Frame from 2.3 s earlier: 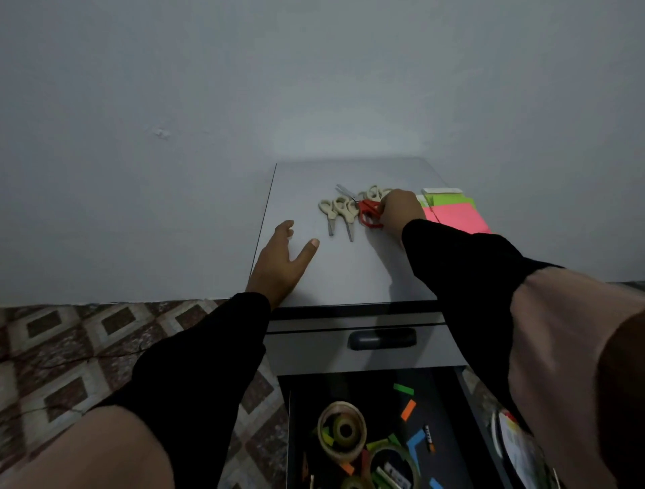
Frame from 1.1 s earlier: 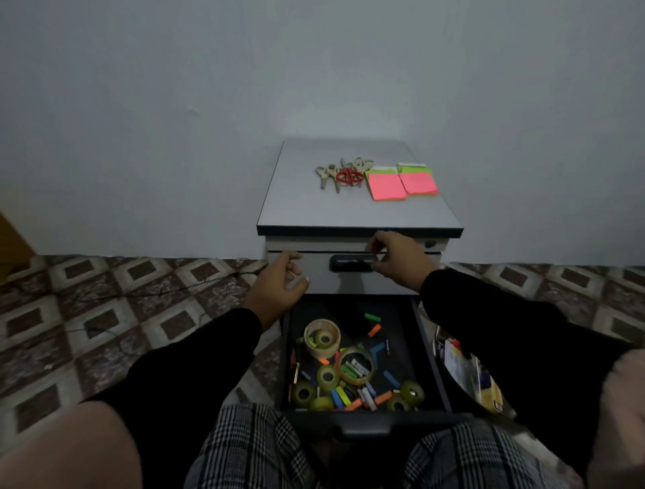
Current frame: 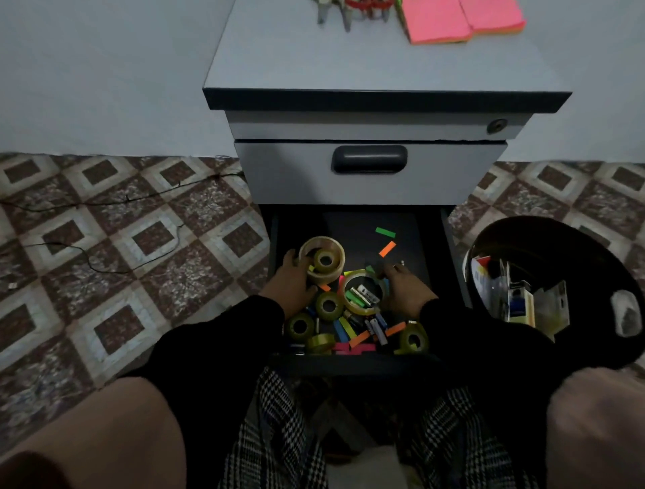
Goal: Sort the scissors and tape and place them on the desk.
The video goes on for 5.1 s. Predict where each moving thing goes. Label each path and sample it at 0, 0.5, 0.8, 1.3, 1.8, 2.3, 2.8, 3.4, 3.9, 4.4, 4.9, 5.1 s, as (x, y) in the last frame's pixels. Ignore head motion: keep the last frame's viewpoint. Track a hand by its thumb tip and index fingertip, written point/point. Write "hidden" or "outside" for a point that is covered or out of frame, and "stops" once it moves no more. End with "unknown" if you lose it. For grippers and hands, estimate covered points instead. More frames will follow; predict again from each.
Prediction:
cream masking tape roll: (321, 259) (321, 261) (317, 271) (323, 257) (316, 216) (304, 130) (261, 60) (261, 15) (273, 7) stops
large clear yellowish tape roll: (362, 291) (362, 292) (364, 296) (366, 286) (384, 234) (398, 157) (384, 98) outside outside outside outside outside
left hand: (315, 284)/(311, 253) (310, 289)/(315, 268) (305, 281)/(309, 268) (312, 267)/(316, 252) (299, 225)/(306, 202) (285, 153)/(287, 124) (246, 64)/(236, 63) (251, 17)/outside (260, 9)/outside (240, 36)/(206, 9) (237, 38)/(201, 9) (234, 29)/outside
right hand: (377, 303)/(377, 267) (365, 320)/(367, 267) (358, 313)/(372, 268) (367, 306)/(383, 260) (383, 262)/(403, 198) (397, 197)/(427, 104) (375, 133)/(413, 41) (313, 19)/outside outside outside outside (291, 3)/outside

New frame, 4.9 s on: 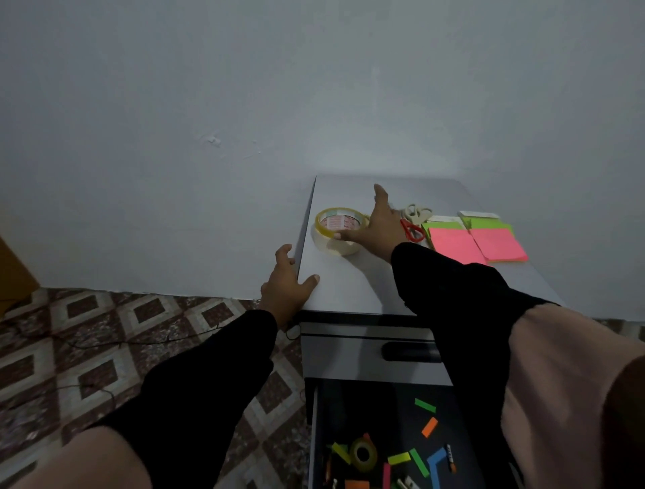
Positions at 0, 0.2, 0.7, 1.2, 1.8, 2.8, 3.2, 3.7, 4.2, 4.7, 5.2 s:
small yellow tape roll: outside outside outside outside outside outside outside (354, 409) (333, 311) (323, 278) (327, 258)
small yellow tape roll: outside outside outside outside hidden outside outside (426, 401) (392, 312) (374, 279) (359, 260)
left hand: (321, 275)/(291, 245) (324, 279)/(299, 240) (360, 385)/(344, 352) (360, 487)/(353, 455) outside outside outside (364, 422)/(347, 385) (350, 329)/(327, 295) (319, 288)/(322, 280) (334, 281)/(325, 257)
right hand: (334, 235)/(376, 187) (361, 255)/(379, 210) (434, 363)/(437, 344) (447, 479)/(449, 457) outside outside outside/(448, 453) (423, 424)/(417, 370) (389, 328)/(386, 289) (391, 294)/(376, 278) (376, 285)/(362, 261)

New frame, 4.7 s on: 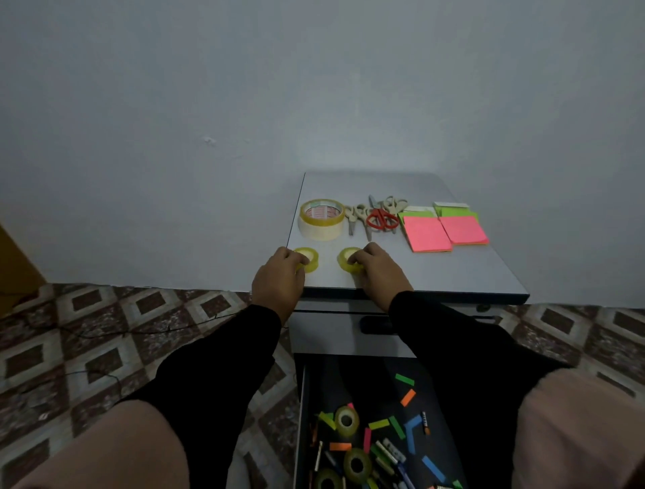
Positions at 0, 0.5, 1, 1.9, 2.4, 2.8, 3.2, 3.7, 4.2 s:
small yellow tape roll: (305, 259) (310, 243) (309, 235) stops
small yellow tape roll: (350, 259) (338, 244) (337, 236) stops
left hand: (300, 267)/(304, 260) (314, 261)/(308, 241) (317, 255)/(305, 235) (333, 322)/(315, 319) (359, 442)/(335, 418) (342, 471)/(333, 442) (332, 483)/(328, 454) (334, 480)/(333, 449) (338, 481)/(332, 452)
right hand: (363, 271)/(351, 258) (351, 264)/(340, 244) (348, 257)/(341, 238) (403, 327)/(403, 297) (432, 432)/(427, 399) (433, 481)/(427, 453) outside/(434, 470) outside/(439, 457) (437, 483)/(447, 461)

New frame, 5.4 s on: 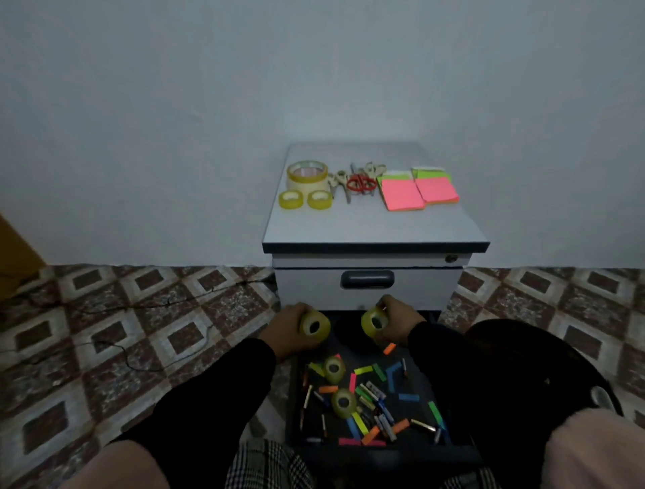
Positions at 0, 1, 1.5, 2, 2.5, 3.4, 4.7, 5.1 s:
small yellow tape roll: (314, 326) (287, 221) (290, 215) stops
small yellow tape roll: (375, 322) (332, 222) (323, 215) (319, 211) stops
small yellow tape roll: (344, 402) (344, 402) (344, 402) (344, 402) (344, 402) (344, 402) (343, 400) (369, 367)
left hand: (323, 345)/(311, 316) (286, 225)/(279, 203) (280, 224)/(282, 209) (286, 226)/(284, 215) (288, 230)/(284, 212) (316, 347)/(309, 338) (320, 377)/(319, 364) (330, 388)/(333, 365)
right hand: (375, 339)/(380, 305) (340, 227)/(339, 205) (342, 230)/(324, 216) (330, 236)/(319, 217) (330, 233)/(318, 214) (386, 335)/(381, 323) (352, 401)/(342, 392) (374, 378)/(374, 374)

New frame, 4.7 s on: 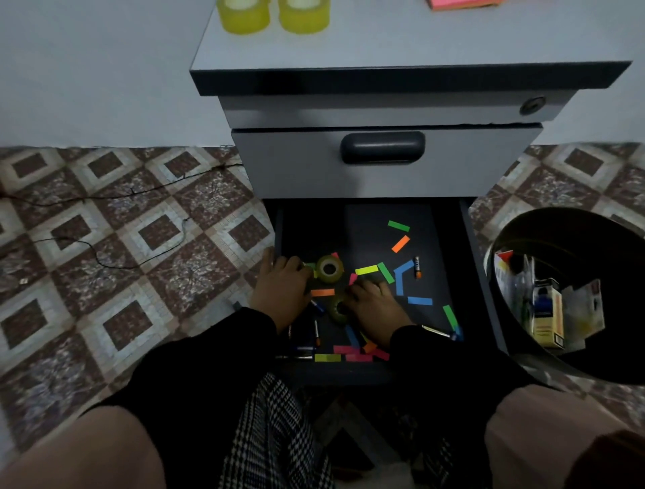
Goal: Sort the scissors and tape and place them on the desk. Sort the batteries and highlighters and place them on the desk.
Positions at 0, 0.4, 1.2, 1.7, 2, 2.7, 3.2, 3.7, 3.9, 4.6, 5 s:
small yellow tape roll: (329, 268) (330, 268) (331, 280) (321, 245) (289, 168) (229, 57) (233, 48) stops
small yellow tape roll: (341, 308) (376, 272) (414, 262) (388, 227) (361, 148) (296, 49) (295, 44) stops
left hand: (311, 285)/(310, 268) (324, 296)/(329, 269) (329, 286)/(331, 257) (325, 264)/(325, 216) (296, 196)/(280, 142) (242, 71)/(217, 3) (242, 56)/outside (255, 55)/outside (225, 18)/outside (328, 257)/(325, 225) (311, 301)/(310, 275)
right hand: (352, 309)/(340, 298) (380, 284)/(381, 280) (414, 268)/(420, 267) (393, 241)/(399, 235) (373, 174)/(381, 162) (305, 65)/(309, 49) (290, 55)/outside (302, 65)/outside (333, 46)/outside (434, 244)/(434, 212) (416, 301)/(412, 287)

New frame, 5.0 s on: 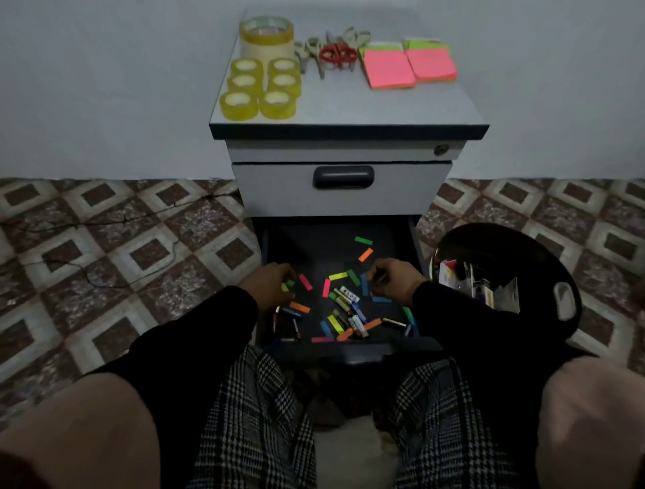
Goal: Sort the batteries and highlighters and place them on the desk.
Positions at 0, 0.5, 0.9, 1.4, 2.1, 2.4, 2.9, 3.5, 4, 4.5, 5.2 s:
bunch of batteries: (347, 295) (345, 294) (344, 294) (351, 293) (362, 295) (362, 295) (362, 294) (360, 294) (355, 235) (370, 118) (352, 76)
bunch of batteries: (342, 311) (342, 311) (342, 311) (341, 309) (344, 311) (322, 296) (321, 302) (315, 304) (314, 248) (334, 124) (341, 69)
left hand: (293, 294)/(291, 275) (298, 296)/(301, 278) (302, 301)/(306, 285) (329, 307)/(347, 288) (335, 308)/(349, 298) (318, 300)/(320, 282) (321, 309)/(328, 297) (315, 305)/(324, 289) (316, 255)/(324, 234) (327, 131)/(340, 117) (329, 67)/(340, 65)
right hand: (374, 290)/(370, 281) (363, 297)/(351, 294) (360, 299)/(337, 288) (362, 294)/(338, 282) (360, 300)/(350, 288) (358, 300)/(352, 288) (359, 301)/(352, 287) (362, 300)/(350, 286) (357, 243)/(345, 225) (365, 135)/(356, 112) (351, 84)/(342, 59)

